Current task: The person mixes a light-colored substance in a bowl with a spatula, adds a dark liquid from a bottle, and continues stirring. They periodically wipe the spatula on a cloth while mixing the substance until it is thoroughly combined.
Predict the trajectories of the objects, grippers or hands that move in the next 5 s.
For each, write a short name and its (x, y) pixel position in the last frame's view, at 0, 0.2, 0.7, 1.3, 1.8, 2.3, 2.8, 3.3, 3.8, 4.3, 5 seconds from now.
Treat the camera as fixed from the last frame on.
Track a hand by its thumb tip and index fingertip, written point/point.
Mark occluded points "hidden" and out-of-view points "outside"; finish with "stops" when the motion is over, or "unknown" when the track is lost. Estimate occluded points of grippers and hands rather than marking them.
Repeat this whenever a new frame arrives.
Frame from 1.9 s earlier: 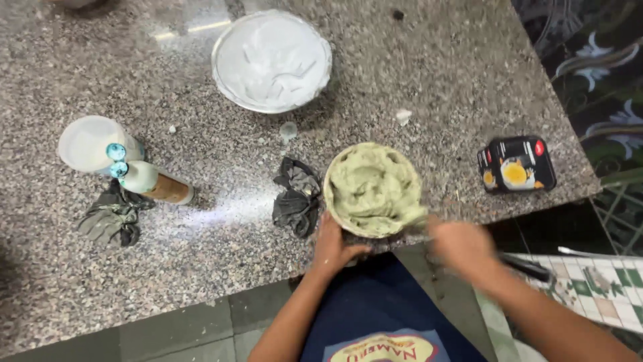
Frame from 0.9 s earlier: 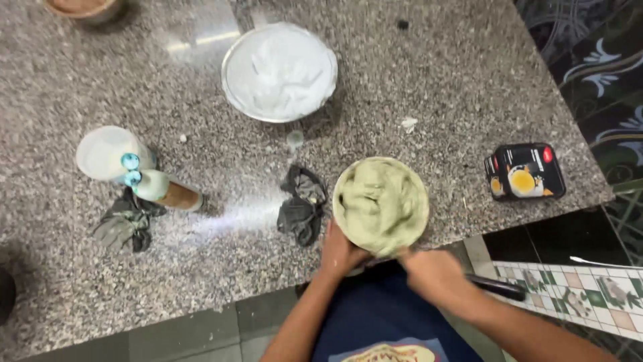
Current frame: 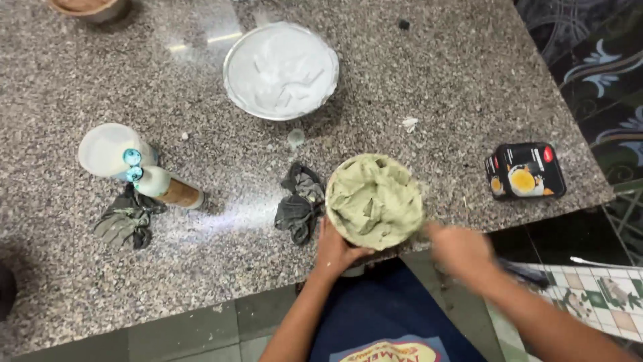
long metal spatula with black handle: (426, 228) (404, 243) (417, 221) (404, 250) (420, 244) (482, 299) (413, 259) (432, 231) (410, 264) (429, 236) (434, 208)
bowl of pale green cream: (375, 202) (376, 208) (372, 207) (372, 210) (374, 206) (373, 200) (384, 190) (385, 192) (385, 192) (385, 192) (368, 190)
left hand: (371, 254)/(348, 212) (368, 249)/(351, 212) (360, 245)/(339, 213) (359, 243)/(337, 212) (362, 243)/(337, 212) (365, 238)/(338, 208) (365, 234)/(350, 202) (332, 235)/(337, 227) (313, 198)/(333, 200) (309, 205)/(330, 207) (297, 199)/(322, 200)
right hand: (438, 244)/(434, 235) (412, 254)/(408, 247) (431, 244)/(421, 221) (414, 281)/(411, 256) (450, 273)/(439, 264) (498, 304)/(495, 315) (433, 273)/(432, 275) (454, 258)/(444, 232) (448, 290)/(430, 270) (448, 268)/(447, 246) (457, 232)/(455, 217)

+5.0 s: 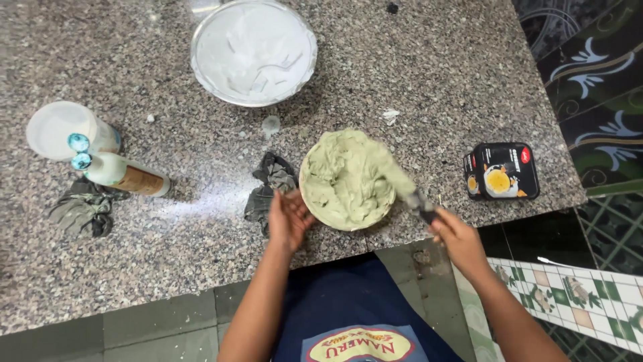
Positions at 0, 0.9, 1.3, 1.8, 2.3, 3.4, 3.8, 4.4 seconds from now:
long metal spatula with black handle: (414, 199) (402, 187) (404, 192) (384, 241) (398, 210) (398, 196) (389, 191) (400, 208)
bowl of pale green cream: (348, 181) (340, 186) (341, 187) (349, 191) (353, 189) (361, 184) stops
left hand: (275, 190)/(302, 190) (270, 209)/(304, 205) (270, 209)/(303, 204) (274, 205)/(308, 205) (279, 207)/(313, 206) (193, 215)/(146, 221) (146, 234)/(92, 241) (228, 189)/(190, 160)
right hand: (435, 224)/(434, 209) (427, 212)/(411, 195) (447, 207)/(419, 191) (414, 258)/(404, 242) (421, 232)/(404, 212) (398, 231)/(400, 206) (386, 230)/(388, 206) (407, 252)/(411, 228)

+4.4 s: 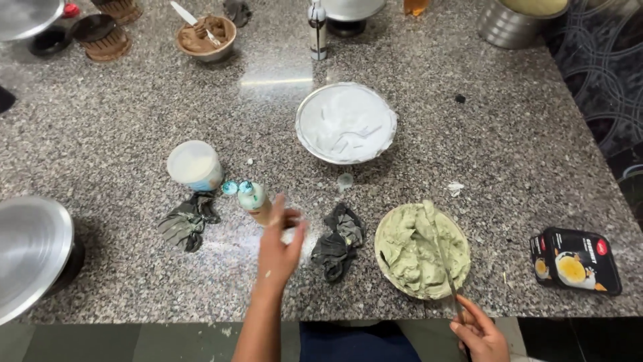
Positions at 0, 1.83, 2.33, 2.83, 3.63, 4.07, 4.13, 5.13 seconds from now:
long metal spatula with black handle: (449, 277) hidden (498, 284) (452, 258) (443, 344) (434, 344) (432, 340) (382, 271)
white squeeze bottle of dark syrup: (318, 30) (319, 32) (297, 41) (285, 120) (288, 259) (283, 266) (284, 262) (369, 304)
left hand: (303, 223)/(278, 194) (316, 6)/(315, 3) (292, 24)/(288, 15) (283, 97)/(266, 70) (290, 270)/(250, 235) (305, 278)/(282, 250) (308, 275)/(291, 250) (371, 334)/(371, 294)

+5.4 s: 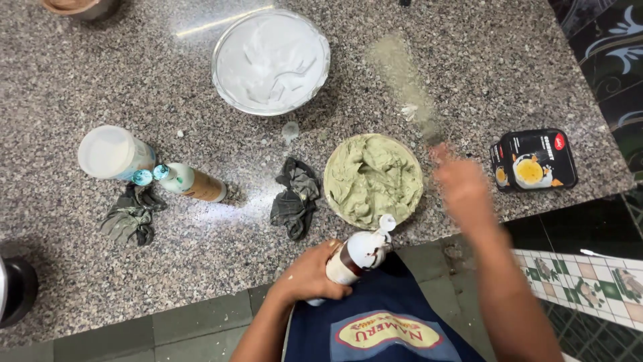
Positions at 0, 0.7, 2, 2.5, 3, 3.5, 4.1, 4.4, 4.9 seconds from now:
long metal spatula with black handle: (426, 123) (460, 180) (498, 209) (493, 205) (490, 203) (474, 178) (458, 198) stops
white squeeze bottle of dark syrup: (350, 261) (296, 182) (282, 146) (352, 108) (302, 108) (307, 115) (295, 136) (289, 137) (278, 119)
left hand: (347, 290)/(347, 253) (292, 187)/(305, 159) (275, 160)/(300, 138) (346, 124)/(362, 107) (310, 123)/(318, 108) (321, 128)/(318, 118) (305, 149)/(315, 126) (304, 145)/(316, 118) (291, 131)/(301, 106)
right hand: (437, 172)/(428, 160) (464, 234)/(470, 208) (489, 254)/(501, 232) (486, 251)/(497, 228) (484, 251)/(495, 229) (469, 229)/(479, 205) (459, 243)/(466, 218) stops

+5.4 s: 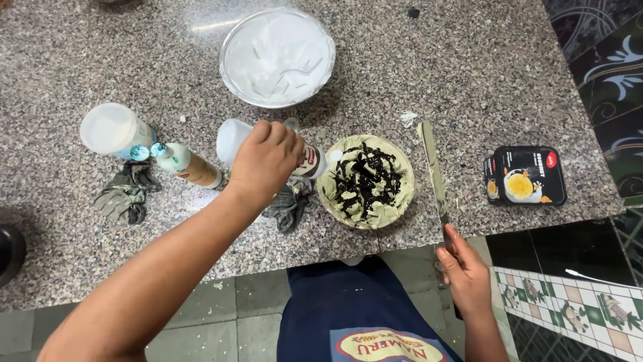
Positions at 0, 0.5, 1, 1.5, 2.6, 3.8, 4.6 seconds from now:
long metal spatula with black handle: (441, 206) (433, 200) (429, 209) (471, 190) (432, 199) (436, 186) (426, 179)
bowl of pale green cream: (365, 182) (365, 182) (365, 182) (365, 182) (364, 173) (365, 173) (350, 173)
white squeeze bottle of dark syrup: (271, 151) (275, 164) (211, 197) (208, 215) stops
left hand: (282, 156)/(292, 131) (278, 176)/(282, 146) (240, 202)/(217, 188) (312, 238)/(306, 227) (350, 222)/(353, 207) (360, 223)/(365, 208) (348, 224)/(349, 208)
right hand: (440, 253)/(448, 229) (434, 250)/(441, 225) (436, 246)/(434, 226) (486, 205)/(483, 191) (453, 207)/(444, 198) (468, 202)/(454, 193) (453, 195)/(442, 185)

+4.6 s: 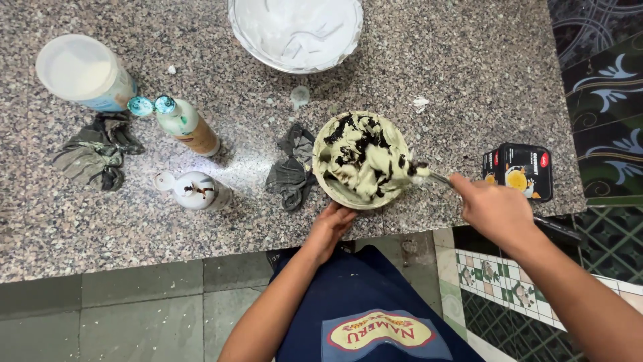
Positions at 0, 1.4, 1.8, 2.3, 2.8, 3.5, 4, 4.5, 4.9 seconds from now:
long metal spatula with black handle: (437, 177) (389, 212) (402, 203) (408, 178) (383, 204) (398, 190) (404, 186) (376, 213) (389, 200)
bowl of pale green cream: (361, 161) (359, 168) (356, 167) (352, 167) (352, 175) (353, 177) (356, 165) (362, 169) (358, 172)
left hand: (346, 212)/(345, 195) (328, 218)/(324, 188) (337, 221)/(341, 196) (332, 220)/(336, 198) (315, 213)/(311, 182) (327, 218)/(311, 185) (345, 212)/(325, 181) (361, 211)/(336, 177) (345, 210)/(333, 181)
right hand: (463, 196)/(452, 185) (401, 219)/(391, 211) (427, 219)/(410, 204) (435, 199)/(421, 186) (405, 213)/(393, 201) (423, 209)/(413, 198) (429, 206)/(419, 194) (393, 238)/(379, 209) (405, 221)/(393, 205)

